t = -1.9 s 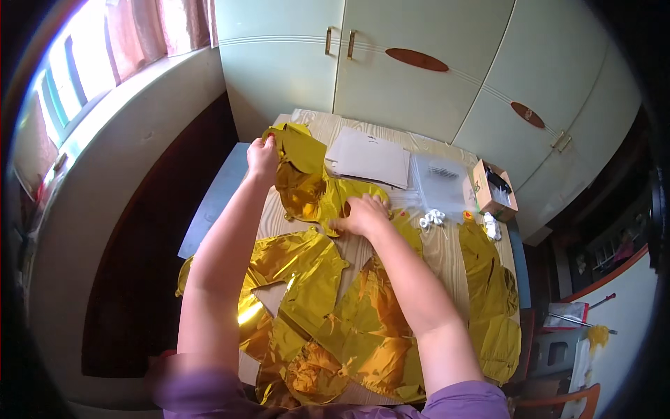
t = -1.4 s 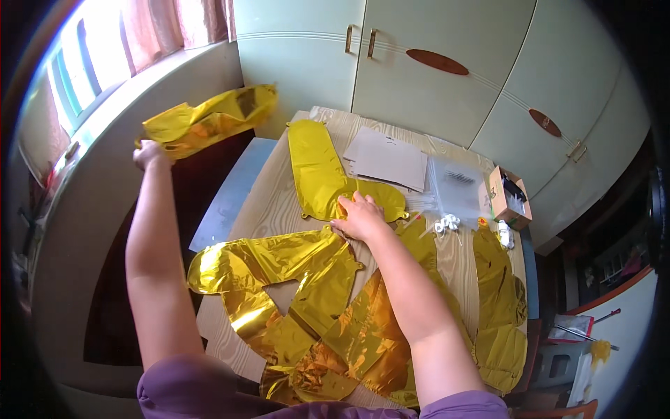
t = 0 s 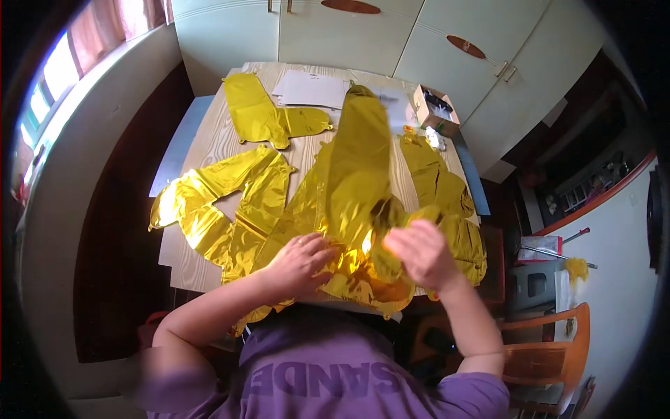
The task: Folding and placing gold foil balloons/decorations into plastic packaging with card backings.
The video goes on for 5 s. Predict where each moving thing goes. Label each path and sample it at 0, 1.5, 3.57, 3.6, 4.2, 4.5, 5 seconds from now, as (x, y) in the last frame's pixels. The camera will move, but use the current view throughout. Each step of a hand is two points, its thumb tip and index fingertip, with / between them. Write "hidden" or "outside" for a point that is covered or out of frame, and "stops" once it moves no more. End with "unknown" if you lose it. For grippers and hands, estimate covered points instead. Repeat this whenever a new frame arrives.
gold foil L-shaped balloon: (358, 204) (344, 233) (344, 223) (343, 223) (343, 223) (343, 223) (339, 220)
left hand: (328, 279)/(333, 251) (322, 238)/(324, 221) (321, 264)/(354, 239) (322, 262)/(354, 239) (320, 257)/(354, 238) (321, 257)/(354, 239) (364, 268)/(383, 252)
right hand: (400, 246)/(389, 241) (384, 294)/(381, 285) (358, 301)/(356, 288) (365, 303)/(362, 289) (382, 278)/(379, 260) (376, 281)/(373, 262) (372, 284)/(371, 262)

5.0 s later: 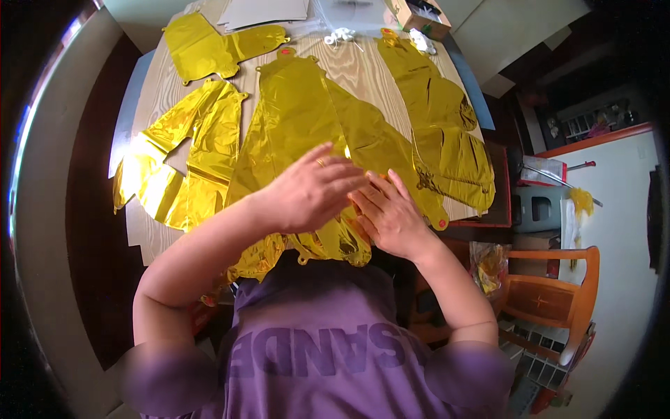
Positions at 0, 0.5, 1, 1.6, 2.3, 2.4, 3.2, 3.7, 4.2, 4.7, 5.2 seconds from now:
gold foil L-shaped balloon: (307, 147) (306, 150) (306, 148) (313, 149) (321, 151) (322, 152) (320, 151) (314, 150) (313, 151) (317, 150) (319, 149)
gold foil A-shaped balloon: (372, 145) (372, 145) (372, 145) (371, 146) (371, 146) (372, 147) (362, 153) (358, 152) (353, 157) (359, 159) (366, 160)
left hand: (345, 203)/(367, 181) (336, 205)/(360, 178) (326, 181)/(338, 147) (302, 164)/(300, 127) (302, 163)/(306, 128) (302, 163)/(308, 127) (298, 163)/(301, 121) (261, 159)/(263, 126) (258, 154)/(262, 120) (255, 151)/(263, 119) (327, 166)/(327, 119)
right hand: (359, 220)/(354, 192) (373, 245)/(360, 226) (372, 244)/(360, 227) (372, 119)/(386, 111) (377, 112)/(378, 101) (370, 111)/(369, 98) (349, 139)/(340, 114) (353, 138)/(344, 111) (349, 134)/(340, 108) stops

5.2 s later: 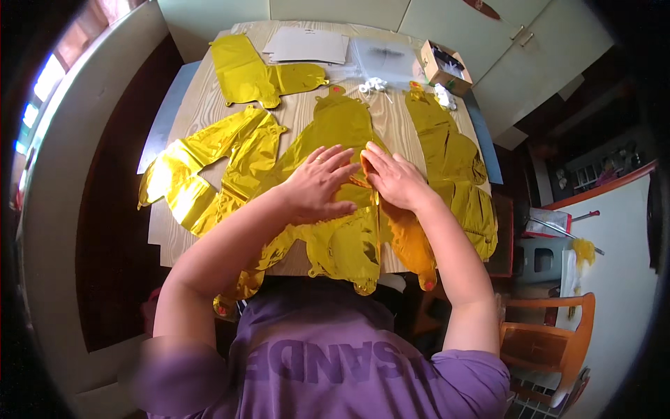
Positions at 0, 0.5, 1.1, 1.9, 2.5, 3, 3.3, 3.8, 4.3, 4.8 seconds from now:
gold foil A-shaped balloon: (385, 204) (391, 205) (363, 202) (346, 206) (337, 203) (337, 204) (339, 202) (326, 198) (336, 203) (340, 199)
left hand: (350, 205)/(355, 162) (348, 209)/(352, 164) (337, 207)/(351, 167) (325, 169)/(331, 143) (310, 174)/(316, 151) (368, 162)/(376, 149) (367, 158)/(377, 144) (279, 208)/(262, 159) (328, 223)/(329, 164) (308, 208)/(318, 190)
right hand: (371, 176)/(367, 151) (430, 222)/(443, 235) (349, 265)/(360, 259) (366, 190)/(371, 164) (362, 191)/(365, 162) (357, 197)/(363, 162) (358, 240)/(365, 197) (363, 250)/(366, 214) (364, 229)/(363, 209) (370, 210)/(367, 198)

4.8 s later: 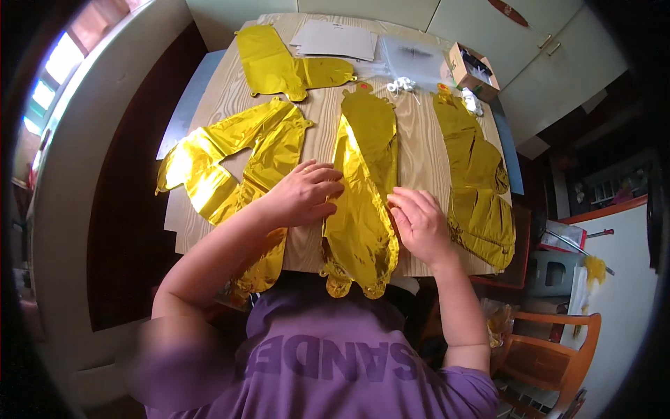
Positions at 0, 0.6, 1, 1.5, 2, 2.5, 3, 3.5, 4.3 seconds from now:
gold foil L-shaped balloon: (364, 189) (364, 188) (365, 188) (364, 190) (365, 187) (362, 183) (364, 179) (365, 176) (366, 156)
gold foil A-shaped balloon: (364, 199) (362, 199) (365, 197) (362, 199) (365, 195) (362, 191) (363, 190) (367, 186) (367, 161)
left hand: (331, 205)/(342, 188) (334, 204)/(340, 173) (334, 206)/(341, 174) (333, 195)/(339, 168) (336, 172)/(340, 146) (350, 160)/(347, 128) (361, 205)/(347, 157) (376, 218)/(371, 171) (381, 220)/(380, 175)
right hand: (393, 213)/(392, 200) (329, 272)/(326, 248) (331, 260)/(329, 238) (319, 246)/(326, 222) (320, 249)/(326, 221) (348, 224)/(351, 200) (366, 205)/(380, 168) (392, 148)/(392, 140) (339, 63)/(344, 46)

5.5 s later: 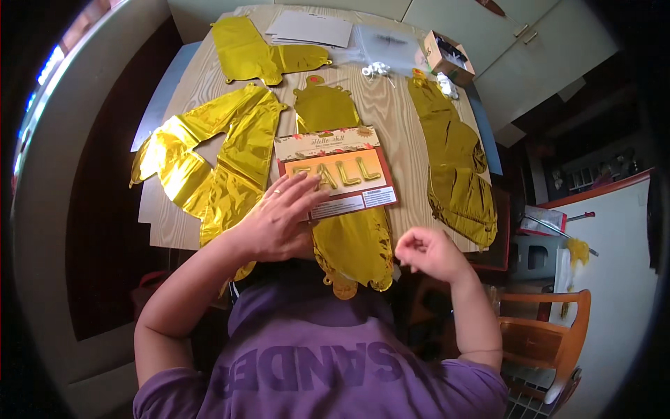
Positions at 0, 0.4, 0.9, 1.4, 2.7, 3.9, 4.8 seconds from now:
gold foil L-shaped balloon: (345, 222) (347, 239) (347, 262) (353, 256) (367, 168) (347, 199) (355, 206)
gold foil A-shaped balloon: (351, 236) (347, 249) (347, 276) (362, 263) (367, 168) (347, 199) (355, 206)
printed FALL backing card: (335, 173) (346, 189) (348, 209) (347, 208) (377, 190) (349, 222) (359, 217)
left hand: (301, 232)/(325, 192) (295, 261)/(327, 217) (309, 252)/(322, 230) (306, 252)/(313, 233) (344, 279)/(349, 245) (299, 255)/(318, 242) (304, 248)/(322, 226)
right hand: (394, 256)/(398, 251) (380, 267)/(376, 257) (389, 259)/(383, 247) (385, 251)/(388, 237) (407, 227)/(403, 218) (393, 271)/(405, 261) (375, 267)/(367, 262)

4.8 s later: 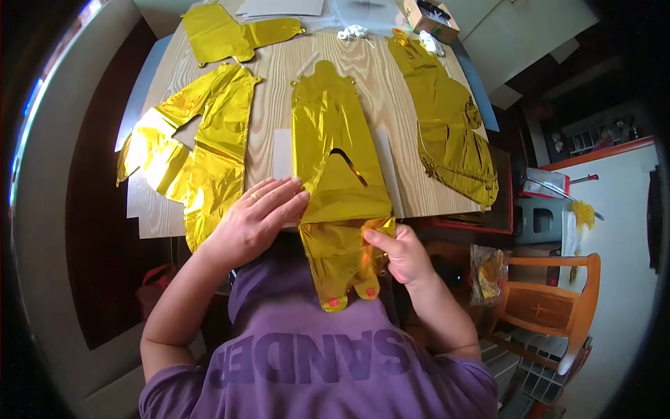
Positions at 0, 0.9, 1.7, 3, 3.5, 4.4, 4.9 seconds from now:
gold foil L-shaped balloon: (337, 168) (334, 172) (331, 163) (330, 163) (332, 159) (344, 130) (334, 133)
gold foil A-shaped balloon: (337, 168) (334, 172) (331, 163) (330, 163) (332, 159) (344, 130) (334, 133)
printed FALL backing card: (337, 175) (335, 176) (335, 175) (334, 183) (335, 178) (385, 134) (339, 155)
left hand: (289, 219)/(304, 192) (316, 229)/(321, 197) (310, 231)/(319, 196) (304, 242)/(310, 205) (296, 231)/(311, 200) (281, 151)/(297, 127) (294, 207)/(310, 185)
right hand: (368, 232)/(359, 228) (354, 236)/(347, 228) (371, 241)/(376, 236) (367, 230)/(368, 199) (374, 229)/(368, 200) (412, 179)/(414, 165) (387, 195)/(385, 180)

